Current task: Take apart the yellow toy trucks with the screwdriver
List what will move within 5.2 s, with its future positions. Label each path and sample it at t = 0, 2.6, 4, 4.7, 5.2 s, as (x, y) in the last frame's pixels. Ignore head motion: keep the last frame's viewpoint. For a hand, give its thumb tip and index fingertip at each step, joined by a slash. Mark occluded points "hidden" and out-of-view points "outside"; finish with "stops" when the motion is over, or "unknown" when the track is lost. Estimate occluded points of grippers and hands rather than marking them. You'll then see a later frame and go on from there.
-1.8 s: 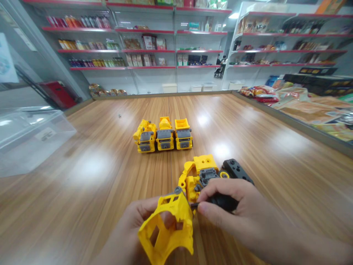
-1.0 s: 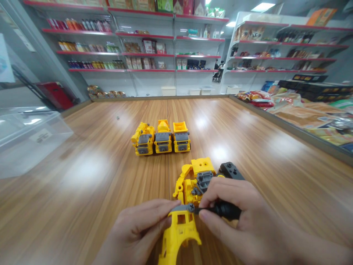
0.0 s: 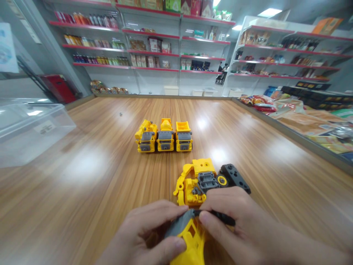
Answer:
black screwdriver: (222, 217) (215, 224) (230, 180) (207, 236) (211, 240)
yellow toy truck cab: (189, 241) (190, 237) (188, 243) (184, 254) (170, 247)
gray cab roof panel: (179, 225) (177, 234) (176, 229) (181, 234) (188, 238)
left hand: (184, 242)/(194, 217) (182, 253)/(191, 217) (184, 243)/(192, 216) (182, 254)/(182, 208) (186, 256)/(191, 208)
right hand: (206, 213)/(213, 235) (202, 222)/(203, 232) (228, 184)/(230, 189) (201, 245)/(188, 234) outside/(201, 244)

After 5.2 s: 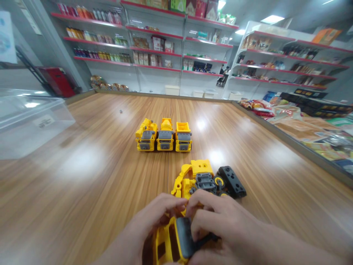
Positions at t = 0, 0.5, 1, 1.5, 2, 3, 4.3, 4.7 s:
black screwdriver: (206, 239) (223, 224) (217, 239) (210, 230) (251, 194) (233, 220) (238, 207) (239, 198)
yellow toy truck cab: (167, 244) (171, 245) (162, 234) (170, 234) (221, 208) (234, 240) (232, 229) (230, 219)
gray cab roof panel: (185, 236) (202, 231) (206, 237) (196, 221) (199, 219) stops
left hand: (182, 253)/(188, 207) (173, 228)/(187, 209) (167, 227)/(177, 219) (163, 200)/(177, 219) (171, 228)/(184, 208) (175, 227)/(180, 223) stops
right hand: (192, 263)/(197, 243) outside/(218, 233) (221, 252)/(216, 241) (205, 238)/(201, 233) (235, 212)/(248, 209) (238, 241)/(228, 233) (245, 217)/(256, 215) (242, 206)/(251, 209)

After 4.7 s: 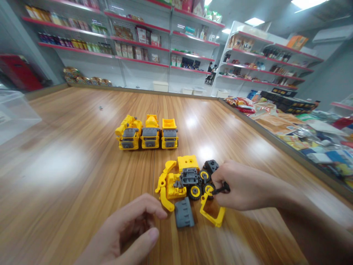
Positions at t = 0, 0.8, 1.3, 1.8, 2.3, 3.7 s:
black screwdriver: (222, 189) (223, 195) (220, 194) (224, 191) (220, 155) hidden
yellow toy truck cab: (213, 210) (220, 221) (212, 217) (209, 214) (209, 213) (252, 174)
pile of yellow and black toy truck parts: (189, 179) (189, 179) (189, 179) (189, 179) (189, 179) (229, 151)
left hand: (157, 224)/(163, 219) (154, 228)/(162, 222) (154, 227)/(161, 220) (154, 225)/(162, 221) (160, 233)/(166, 200) (259, 189)/(238, 150)
right hand: (224, 196)/(232, 198) (226, 203)/(235, 214) (219, 198)/(232, 213) (215, 199)/(234, 215) (219, 156)/(209, 154) (236, 150)/(227, 147)

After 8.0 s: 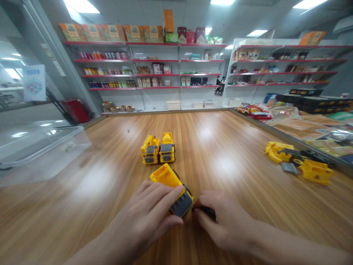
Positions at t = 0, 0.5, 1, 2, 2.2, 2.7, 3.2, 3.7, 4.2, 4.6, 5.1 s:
black screwdriver: (206, 211) (203, 211) (212, 206) (200, 207) (212, 212) (211, 209) (198, 204) (211, 206) stops
yellow toy dump truck: (173, 190) (164, 198) (169, 205) (168, 209) (169, 209) (168, 207) stops
small gray truck grille: hidden (179, 205) (192, 205) (194, 211) (194, 211) (193, 207) stops
left hand: (177, 216)/(184, 191) (158, 207)/(167, 178) (160, 210)/(172, 184) (162, 215)/(176, 188) (162, 216)/(177, 189) (162, 213)/(175, 186) stops
right hand: (198, 212)/(198, 220) (195, 213)/(195, 220) (201, 207)/(213, 218) (200, 208)/(211, 231) (201, 214)/(207, 231) (201, 210)/(211, 225) (202, 209)/(206, 218) (202, 207)/(209, 218) (201, 207)/(211, 219) (202, 209)/(207, 218) (202, 211)/(208, 219)

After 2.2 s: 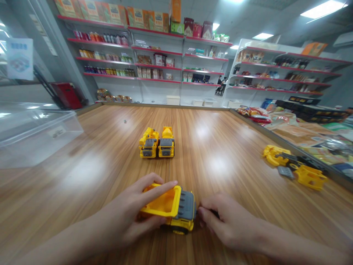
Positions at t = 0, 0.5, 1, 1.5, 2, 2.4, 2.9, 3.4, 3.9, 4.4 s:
black screwdriver: (211, 212) (210, 209) (197, 202) (210, 206) stops
small gray truck grille: (195, 211) (195, 206) (193, 203) (194, 202) (194, 204) stops
right hand: (200, 213)/(205, 230) (200, 209)/(209, 225) (201, 208)/(205, 217) (201, 206)/(208, 218) (201, 206)/(210, 219) (201, 208)/(206, 218) (201, 210)/(207, 219) (202, 209)/(204, 215) (202, 211)/(205, 216) (202, 210)/(204, 213)

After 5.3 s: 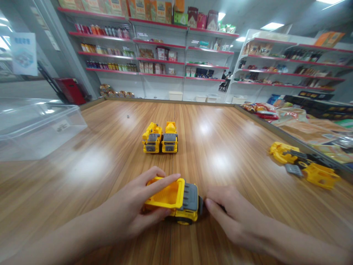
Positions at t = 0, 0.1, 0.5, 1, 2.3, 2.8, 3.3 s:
black screwdriver: (217, 205) (217, 204) (218, 206) (215, 206) (218, 193) (216, 197) (220, 194)
yellow toy dump truck: (174, 199) (174, 200) (174, 200) (174, 200) (168, 186) stops
small gray truck grille: (201, 205) (201, 205) (201, 204) (201, 203) (204, 192) stops
right hand: (207, 205)/(217, 218) (207, 205)/(215, 216) (206, 207)/(216, 219) (203, 209)/(200, 203) (208, 196)/(207, 187) (207, 198)/(206, 195) (210, 193)/(213, 202)

